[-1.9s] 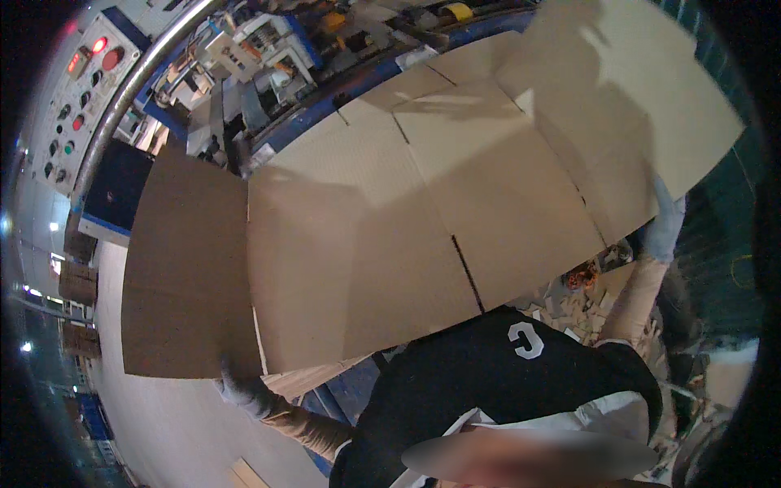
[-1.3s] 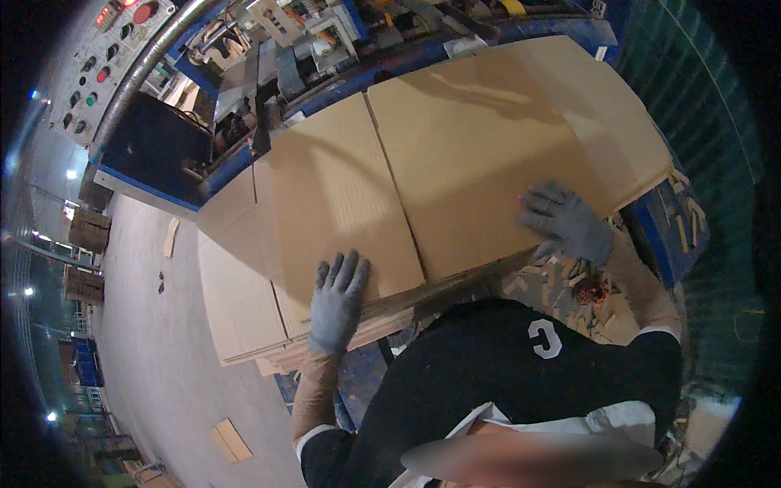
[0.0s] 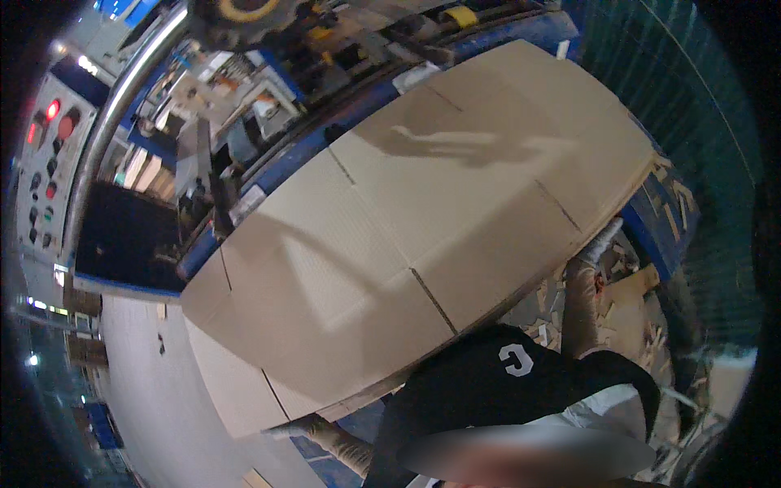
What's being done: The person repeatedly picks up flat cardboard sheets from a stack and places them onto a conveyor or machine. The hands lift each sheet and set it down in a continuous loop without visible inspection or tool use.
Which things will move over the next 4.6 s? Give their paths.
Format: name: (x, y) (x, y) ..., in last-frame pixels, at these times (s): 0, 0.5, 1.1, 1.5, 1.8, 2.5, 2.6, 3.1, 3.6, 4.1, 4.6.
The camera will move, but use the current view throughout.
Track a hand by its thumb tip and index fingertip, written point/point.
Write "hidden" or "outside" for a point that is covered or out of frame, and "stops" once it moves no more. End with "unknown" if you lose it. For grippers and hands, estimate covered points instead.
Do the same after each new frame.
flat cardboard box blank: (384, 222) (389, 217) (380, 231) (376, 214) (400, 254) (365, 193) (351, 192) (325, 140) (236, 126) hidden hidden
flat cardboard box blank: hidden hidden hidden hidden (415, 313) (415, 313) (415, 313) (415, 313) (396, 231) (376, 268) (398, 311)
left hand: (271, 407)/(262, 411) (260, 411)/(245, 417) (192, 440)/(183, 417) (193, 406)/(188, 393) (277, 412)/(258, 401) (317, 311)/(301, 283) (303, 307)/(284, 279) (289, 236)/(259, 215) (239, 399)/(247, 419) (212, 455)/(192, 442) (236, 413)/(225, 403)
right hand: (618, 223)/(600, 202) (602, 173)/(601, 151) (634, 142)/(657, 142) (631, 129)/(633, 116) (593, 270)/(591, 252) (487, 247)/(470, 204) (476, 253)/(460, 212) (435, 153)/(431, 130) (596, 166)/(600, 151) (614, 148)/(615, 129) (645, 177)/(644, 154)

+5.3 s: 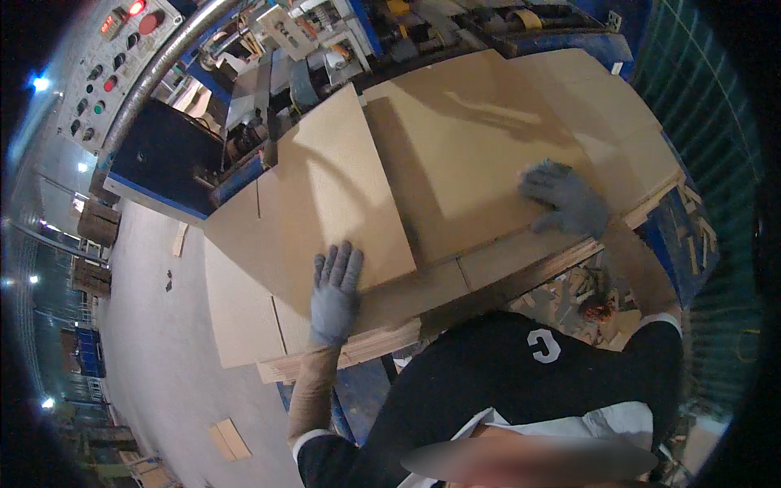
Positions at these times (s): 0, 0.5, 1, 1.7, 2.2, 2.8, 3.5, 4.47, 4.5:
flat cardboard box blank: (421, 177) (392, 85) hidden hidden hidden hidden hidden hidden hidden
flat cardboard box blank: (604, 128) (604, 128) (419, 185) (446, 211) (431, 212) (421, 184) (418, 178) (396, 83) (393, 76)
left hand: (354, 283)/(356, 249) (311, 178)/(276, 161) (230, 334)/(236, 352) (238, 361)/(227, 350) (362, 322)/(374, 293) (379, 311)/(389, 285) (324, 275)/(320, 237) (300, 197)/(273, 181) (286, 213)/(254, 206)
right hand: (536, 227)/(527, 190) (490, 125)/(491, 97) (630, 177)/(644, 165) (662, 198)/(669, 174) (538, 276)/(528, 249) (554, 237)/(548, 191) (563, 194)/(552, 163) (500, 128)/(502, 107) (515, 129)/(519, 108)

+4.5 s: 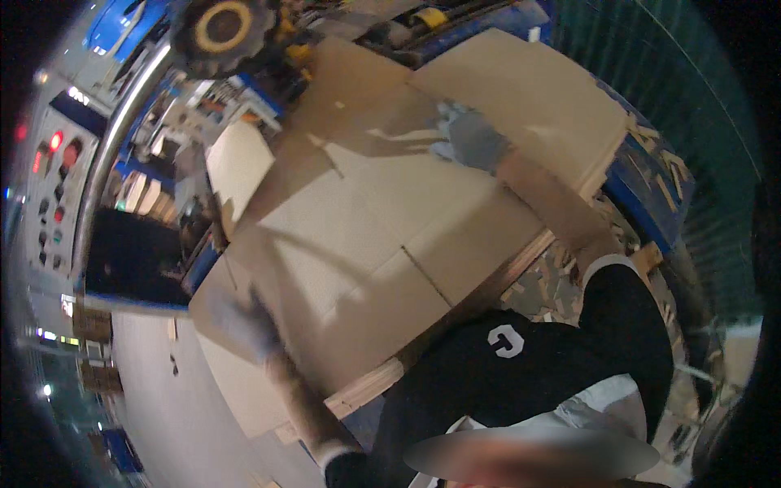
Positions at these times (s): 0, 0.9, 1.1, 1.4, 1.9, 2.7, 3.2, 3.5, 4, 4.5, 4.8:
flat cardboard box blank: (376, 217) (361, 218) (386, 250) (386, 254) (322, 189) (229, 143) hidden hidden hidden hidden hidden
flat cardboard box blank: hidden hidden hidden (580, 148) (580, 148) (404, 236) (431, 249) (364, 280) (367, 250) (325, 181) (309, 130)
left hand: (250, 290)/(219, 292) (212, 418)/(207, 406) (247, 426)/(237, 415) (338, 383)/(331, 353) (299, 293)/(276, 267) (257, 421)/(261, 416) (268, 431)/(266, 425) (260, 406)/(250, 396) (336, 359)/(336, 330) (296, 300)/(272, 274) (261, 270)/(220, 257)
right hand: (440, 140)/(439, 117) (610, 89)/(605, 78) (633, 149)/(634, 125) (515, 286)/(499, 275) (440, 206)/(421, 168) (628, 144)/(621, 137) (637, 175)/(627, 159) (522, 288)/(499, 267) (507, 270)/(484, 252) (464, 178)/(448, 149) (444, 119)/(441, 101)

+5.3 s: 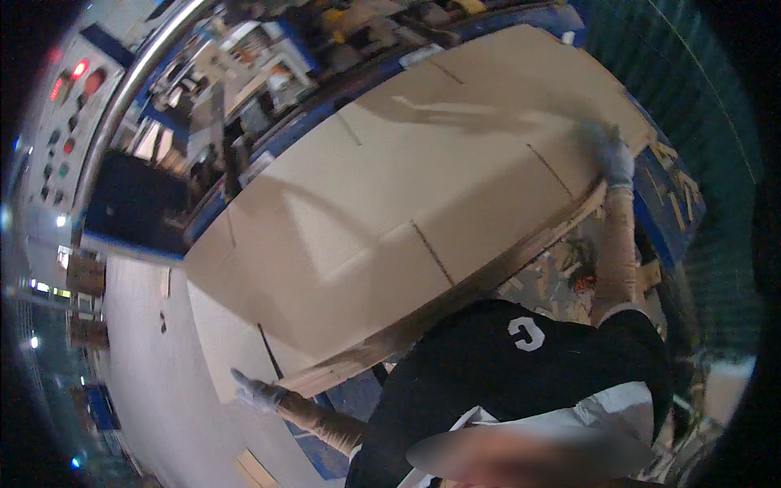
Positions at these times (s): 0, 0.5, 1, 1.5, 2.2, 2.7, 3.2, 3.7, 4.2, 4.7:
flat cardboard box blank: (390, 189) (381, 190) (407, 239) (379, 202) (325, 82) hidden hidden hidden hidden hidden
flat cardboard box blank: hidden hidden hidden (568, 112) (568, 112) (393, 189) (390, 209) (383, 221) (343, 136) (340, 59)
left hand: (234, 369)/(233, 384) (188, 371)/(187, 357) (256, 373)/(239, 358) (338, 312)/(335, 278) (254, 279)/(225, 281) (229, 391)/(229, 393) (243, 381)/(229, 371) (344, 335)/(346, 306) (306, 232)/(286, 206) (231, 335)/(217, 351)
right hand: (592, 138)/(607, 127) (639, 109)/(650, 109) (603, 197)/(604, 169) (504, 239)/(487, 204) (507, 114)/(518, 87) (616, 122)/(628, 116) (616, 165)/(617, 144) (502, 276)/(488, 240) (472, 162)/(462, 115) (580, 125)/(591, 117)

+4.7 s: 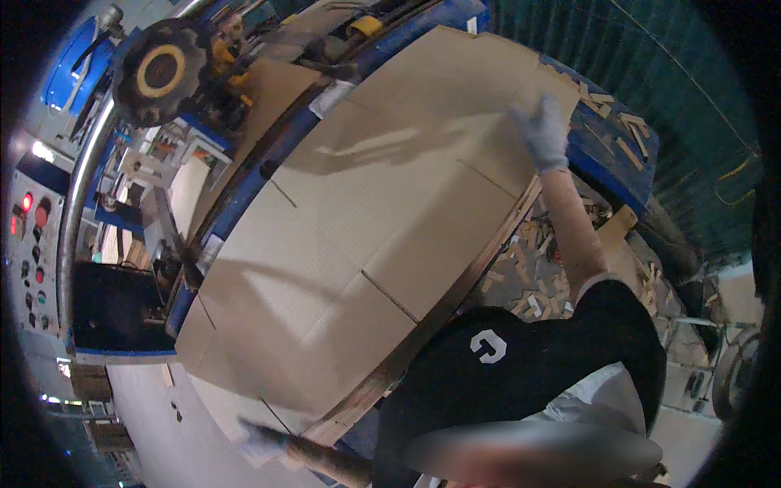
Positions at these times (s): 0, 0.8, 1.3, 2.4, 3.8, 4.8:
flat cardboard box blank: (336, 242) (316, 242) (331, 253) (285, 188) hidden hidden
flat cardboard box blank: hidden hidden hidden (375, 235) (341, 274) (309, 237)
left hand: (236, 412)/(230, 430) (223, 454)/(222, 464) (230, 453)/(227, 444) (258, 302)/(232, 286) (277, 435)/(259, 428) (296, 359)/(279, 326)
right hand: (501, 113)/(511, 100) (533, 31)/(537, 24) (520, 141)/(523, 99) (384, 189)/(369, 159) (523, 202)/(515, 181) (409, 261)/(378, 219)

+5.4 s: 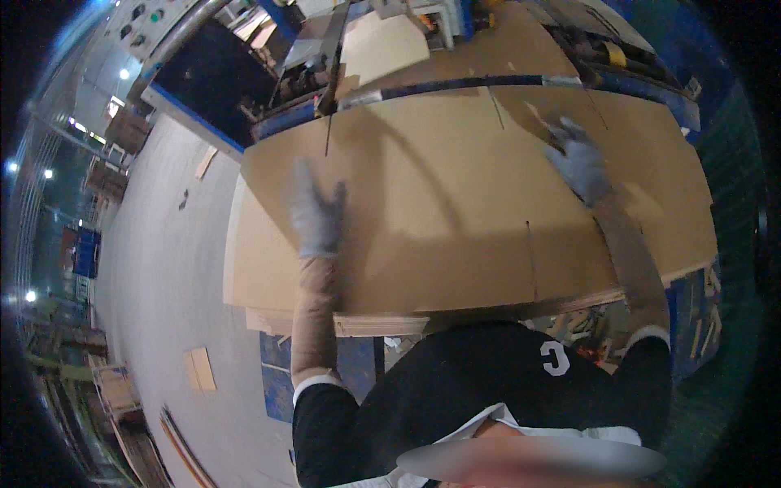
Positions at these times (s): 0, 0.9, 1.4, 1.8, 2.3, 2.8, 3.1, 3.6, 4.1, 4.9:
flat cardboard box blank: (476, 189) (419, 191) (469, 210) (519, 231) (521, 238) (481, 227) (474, 201) (476, 102) (478, 37) hidden
flat cardboard box blank: hidden hidden (665, 209) (665, 209) (665, 209) (665, 209) (665, 209) (665, 209) (500, 187) (505, 202)
left hand: (339, 188)/(301, 167) (440, 312)/(416, 274) (331, 300)/(303, 256) (247, 316)/(242, 304) (200, 331)/(213, 298) (375, 300)/(395, 273) (373, 282)/(390, 257) (392, 158)/(388, 121) (254, 265)/(236, 269) (245, 282)/(236, 271)
right hand: (547, 146)/(552, 122) outside unknown

